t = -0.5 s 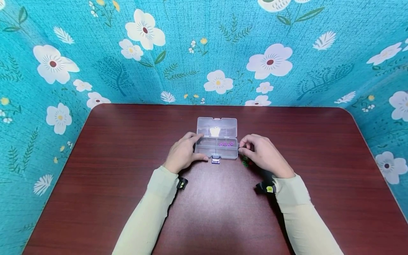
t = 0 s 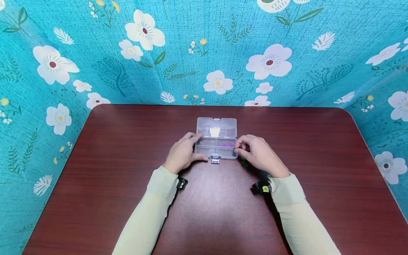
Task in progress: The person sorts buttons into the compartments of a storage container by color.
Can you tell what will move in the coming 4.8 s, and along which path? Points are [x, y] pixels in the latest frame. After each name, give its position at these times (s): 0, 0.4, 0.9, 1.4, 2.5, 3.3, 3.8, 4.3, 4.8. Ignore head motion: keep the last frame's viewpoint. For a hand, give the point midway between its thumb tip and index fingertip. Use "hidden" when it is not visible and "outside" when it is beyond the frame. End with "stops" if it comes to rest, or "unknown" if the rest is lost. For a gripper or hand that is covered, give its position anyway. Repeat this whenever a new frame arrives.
right hand: [240, 151] [236, 151] [235, 152] [234, 152] [236, 152] [246, 151] [254, 151] stops

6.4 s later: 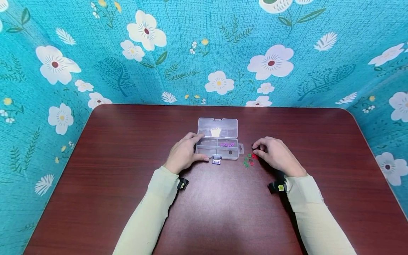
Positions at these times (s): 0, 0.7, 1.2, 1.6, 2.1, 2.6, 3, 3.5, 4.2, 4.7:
dark brown button: [253, 149] [254, 150] [254, 150] [253, 151] [251, 151] [249, 150] [247, 150] [244, 150] [240, 150] [238, 150]
right hand: [258, 151] [259, 152] [260, 153] [259, 152] [257, 152] [256, 151] [253, 151] [250, 151] [245, 151] [244, 151]

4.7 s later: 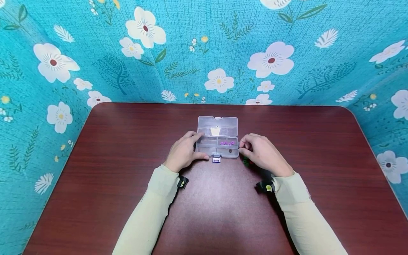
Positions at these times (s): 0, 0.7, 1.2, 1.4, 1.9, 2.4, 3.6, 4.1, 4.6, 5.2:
right hand: [244, 149] [241, 150] [240, 150] [239, 150] [239, 152] [239, 152] [239, 150] [242, 148] [247, 148] [253, 148]

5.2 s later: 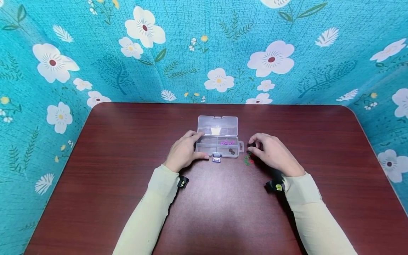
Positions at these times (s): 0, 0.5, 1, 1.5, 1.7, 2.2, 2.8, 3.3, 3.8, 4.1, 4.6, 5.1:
dark brown button: hidden [253, 143] [253, 143] [253, 143] [253, 143] [253, 143] [253, 143] [252, 143] [251, 142] [250, 142] [248, 142] [244, 143]

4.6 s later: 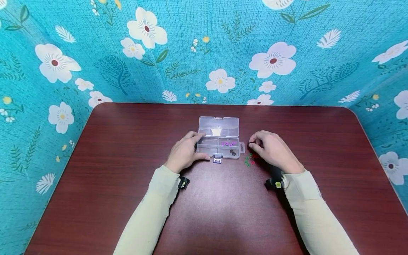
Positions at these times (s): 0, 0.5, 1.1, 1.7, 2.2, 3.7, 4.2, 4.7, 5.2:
dark brown button: [249, 143] [245, 144] [242, 144] [240, 146] [236, 147] [230, 150] stops
right hand: [254, 144] [250, 145] [248, 146] [244, 147] [241, 148] [234, 151] stops

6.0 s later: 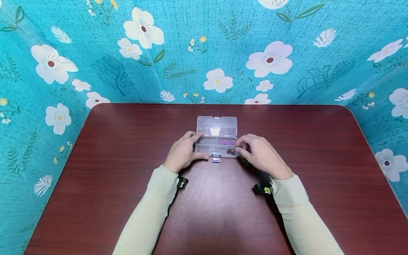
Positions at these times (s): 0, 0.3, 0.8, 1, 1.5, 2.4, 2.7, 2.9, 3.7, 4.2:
right hand: [240, 149] [243, 148] [245, 146] [247, 146] [252, 146] [255, 154] [255, 157] stops

